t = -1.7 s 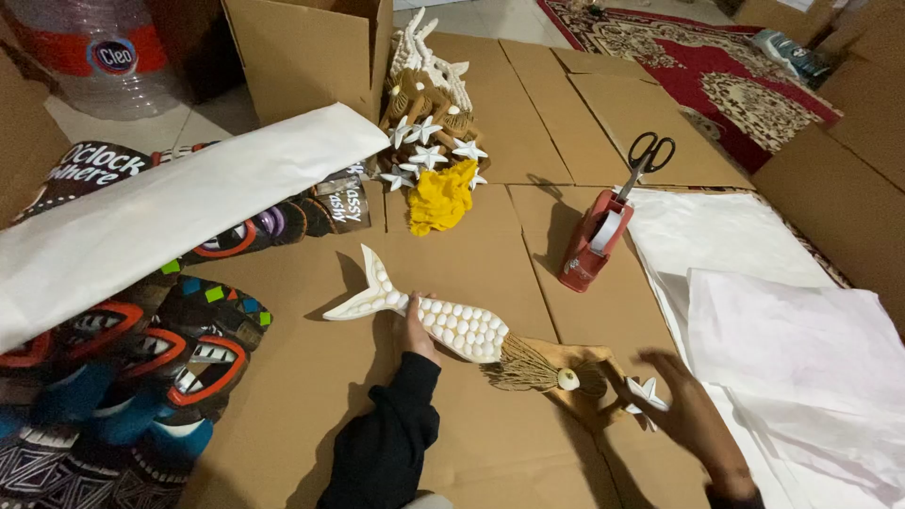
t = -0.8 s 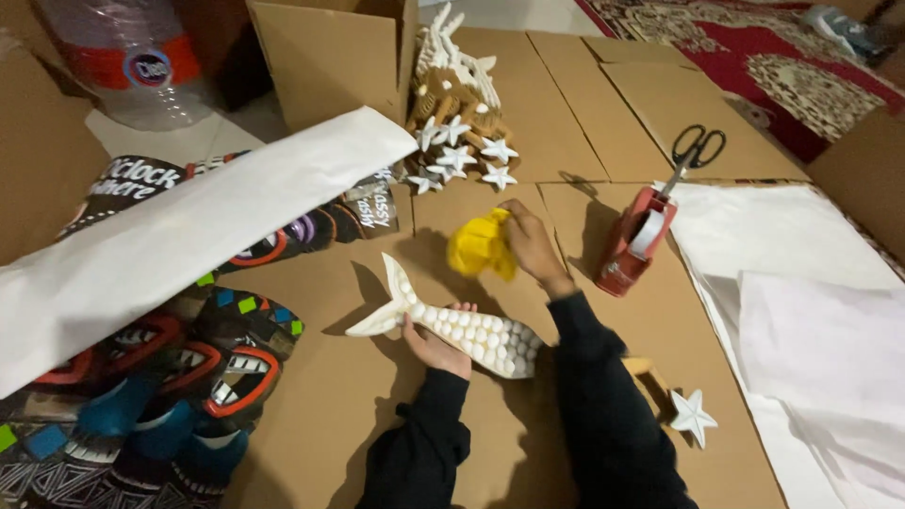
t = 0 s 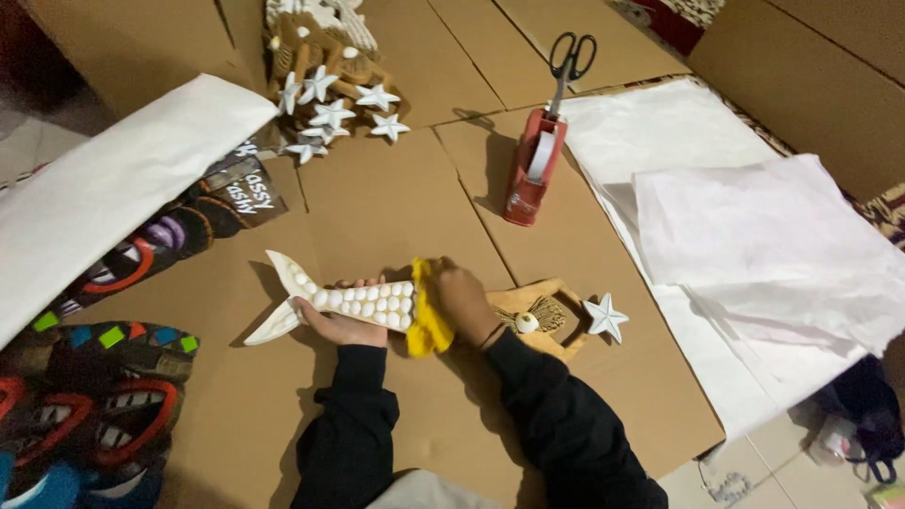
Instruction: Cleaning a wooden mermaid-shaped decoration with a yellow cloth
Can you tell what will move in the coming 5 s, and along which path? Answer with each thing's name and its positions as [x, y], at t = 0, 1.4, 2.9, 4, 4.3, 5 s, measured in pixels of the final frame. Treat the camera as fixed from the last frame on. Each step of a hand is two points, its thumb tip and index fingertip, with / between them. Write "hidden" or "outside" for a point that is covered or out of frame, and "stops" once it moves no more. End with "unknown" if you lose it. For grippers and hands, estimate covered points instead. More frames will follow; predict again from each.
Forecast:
wooden mermaid decoration with white shell tail: [421, 307] [726, 250] [477, 320] [469, 314] [471, 317] [472, 323]
yellow cloth: [427, 314] [722, 289] [541, 302] [521, 302] [524, 301] [636, 294]
left hand: [295, 297]/[342, 291] [402, 301]/[431, 268] [330, 288]/[296, 282] [430, 299]/[414, 282] stops
right hand: [428, 288]/[430, 270] [685, 286]/[789, 271] [553, 296]/[561, 277] [512, 308]/[515, 272] [495, 321]/[493, 290] [611, 299]/[632, 280]

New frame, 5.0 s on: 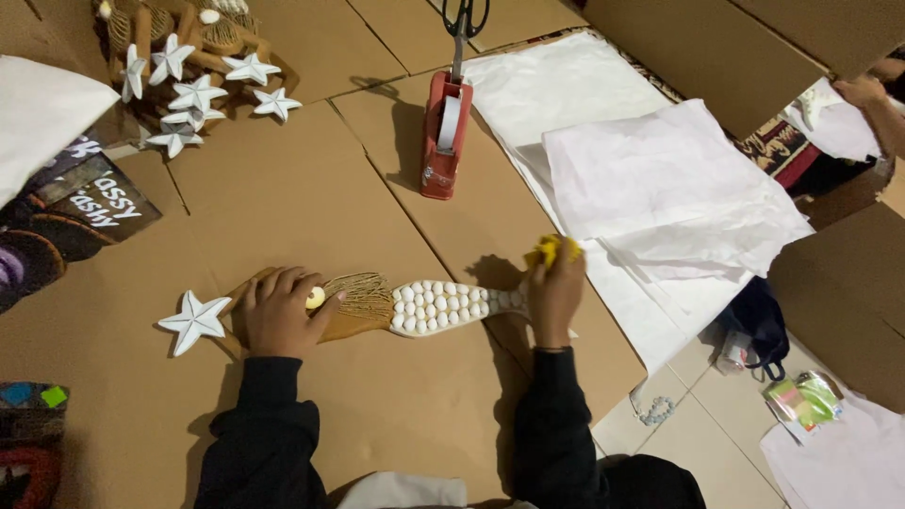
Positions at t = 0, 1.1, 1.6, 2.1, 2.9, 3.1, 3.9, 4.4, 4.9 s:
yellow cloth: [553, 252] [548, 237] [429, 268] [494, 239] [431, 248] [467, 265] [477, 264] [448, 265] [445, 291]
left hand: [340, 296]/[321, 276] [349, 299]/[322, 276] [348, 297]/[322, 274] [349, 296]/[322, 274] [365, 317]/[324, 273] [363, 316]/[323, 272] [360, 309]/[321, 273] stops
right hand: [531, 259]/[548, 237] [542, 246]/[561, 212] [416, 294]/[407, 263] [476, 253]/[505, 217] [430, 263]/[432, 241] [466, 256]/[469, 270] [466, 254]/[475, 255] [444, 280]/[450, 269] [447, 274]/[449, 273]

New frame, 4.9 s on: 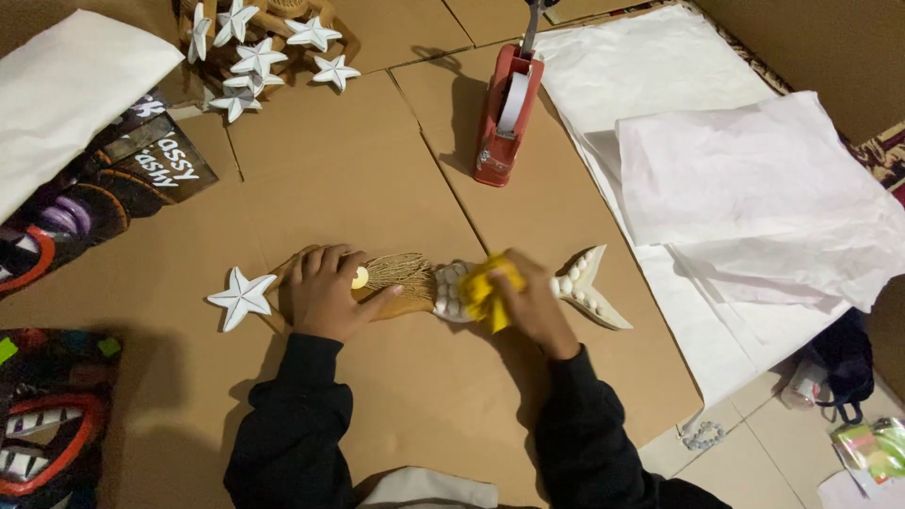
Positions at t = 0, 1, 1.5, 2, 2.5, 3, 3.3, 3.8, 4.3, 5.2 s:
wooden mermaid decoration with white shell tail: [433, 288] [430, 288] [432, 288] [425, 280] [435, 288] [434, 291] [433, 292] [431, 290] [413, 285] [432, 290]
yellow cloth: [489, 290] [495, 297] [483, 269] [468, 293] [482, 263] [499, 277] [496, 265] [458, 283] [434, 307] [467, 243]
left hand: [396, 292]/[363, 258] [395, 291]/[362, 260] [395, 288]/[364, 257] [395, 286]/[363, 256] [397, 288]/[364, 257] [394, 290]/[363, 259] [395, 288]/[362, 257] [392, 287]/[363, 256] [390, 287]/[361, 256] [365, 279]/[360, 258]
right hand: [493, 273]/[495, 271] [521, 263]/[524, 251] [481, 277]/[481, 261] [435, 319]/[422, 277] [495, 283]/[487, 243] [513, 306]/[511, 268] [495, 284]/[497, 240] [472, 300]/[457, 258] [435, 328]/[422, 277] [482, 253]/[482, 221]

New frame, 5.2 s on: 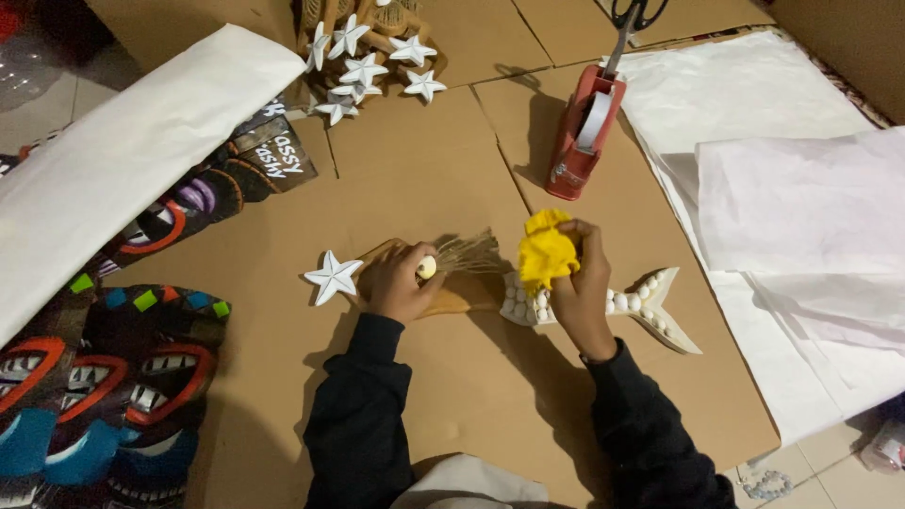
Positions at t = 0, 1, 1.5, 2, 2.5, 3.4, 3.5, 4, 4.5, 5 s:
yellow cloth: [546, 252] [576, 289] [653, 308] [642, 291] [641, 272] [679, 258] [658, 264] [669, 259] [591, 294] [660, 266]
left hand: [440, 277]/[437, 257] [454, 281]/[439, 261] stops
right hand: [559, 262]/[563, 232] [579, 319]/[577, 272] [653, 331]/[669, 290] [649, 310]/[658, 276] [663, 271]/[676, 257] [681, 278]/[708, 238] [654, 284]/[674, 241] [673, 271]/[694, 242] [603, 306]/[601, 267] [664, 279]/[669, 253]

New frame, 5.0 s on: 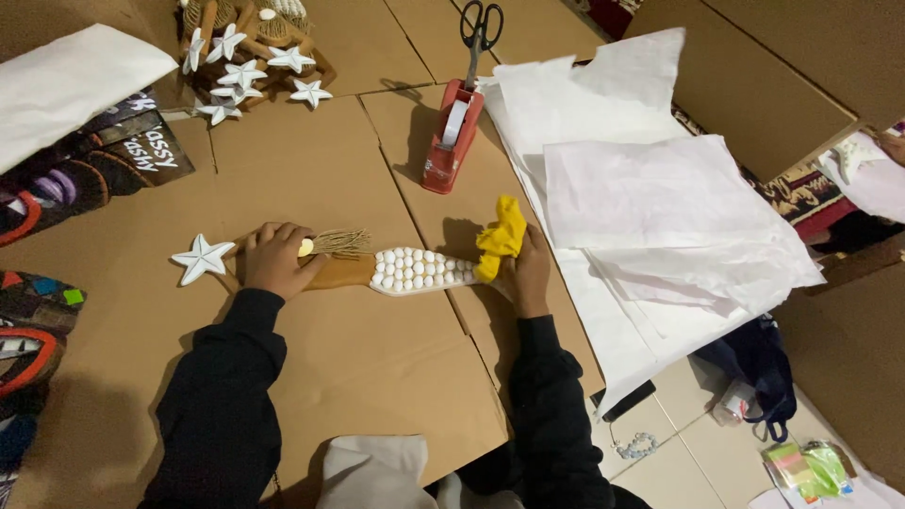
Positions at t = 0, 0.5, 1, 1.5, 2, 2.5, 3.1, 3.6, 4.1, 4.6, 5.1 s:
wooden mermaid decoration with white shell tail: [373, 269] [372, 269] [373, 268] [364, 266] [362, 260] [358, 265] [356, 261] [368, 265] stops
yellow cloth: [501, 236] [436, 267] [440, 253] [395, 279] [386, 286] [388, 285] [388, 281] [396, 285] [350, 261] [402, 231] [329, 279]
left hand: [327, 257]/[312, 237] [322, 256]/[311, 234] [325, 254]/[311, 234] [322, 256]/[310, 234] [323, 254]/[311, 234] [323, 254]/[310, 234] [324, 254]/[310, 234] [325, 252]/[311, 233] [318, 259]/[311, 236] [313, 245]/[305, 233] [307, 242]/[296, 237]
right hand: [503, 248]/[506, 225] [442, 285]/[428, 254] [445, 281]/[440, 247] [409, 300]/[395, 268] [400, 301]/[390, 268] [406, 291]/[394, 281] [401, 292]/[383, 262] [391, 287]/[397, 279] [368, 279]/[349, 244] [404, 238]/[400, 241] [322, 289]/[310, 252]

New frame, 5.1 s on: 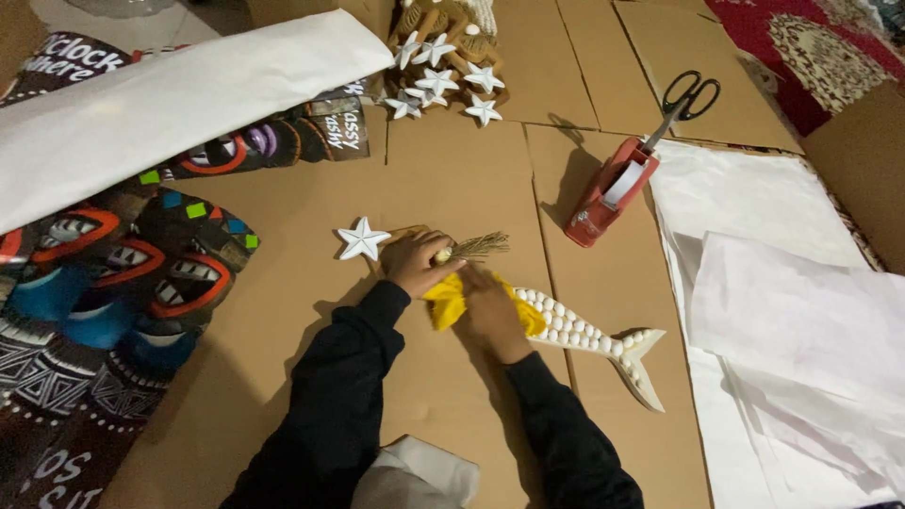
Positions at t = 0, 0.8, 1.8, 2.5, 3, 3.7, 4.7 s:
yellow cloth: [467, 301] [463, 286] [471, 301] [504, 285] [409, 305] [402, 303] [454, 296]
left hand: [463, 262]/[451, 252] [461, 258]/[448, 250] [459, 267]/[451, 252] [423, 231]/[430, 217] [385, 226]/[377, 223] [387, 227]/[377, 231] [377, 228]/[372, 230]
right hand: [459, 309]/[456, 269] [446, 311]/[449, 270] [433, 320]/[420, 290] [502, 279]/[503, 265] [409, 337]/[396, 302] [381, 328]/[377, 299] [454, 322]/[454, 294]

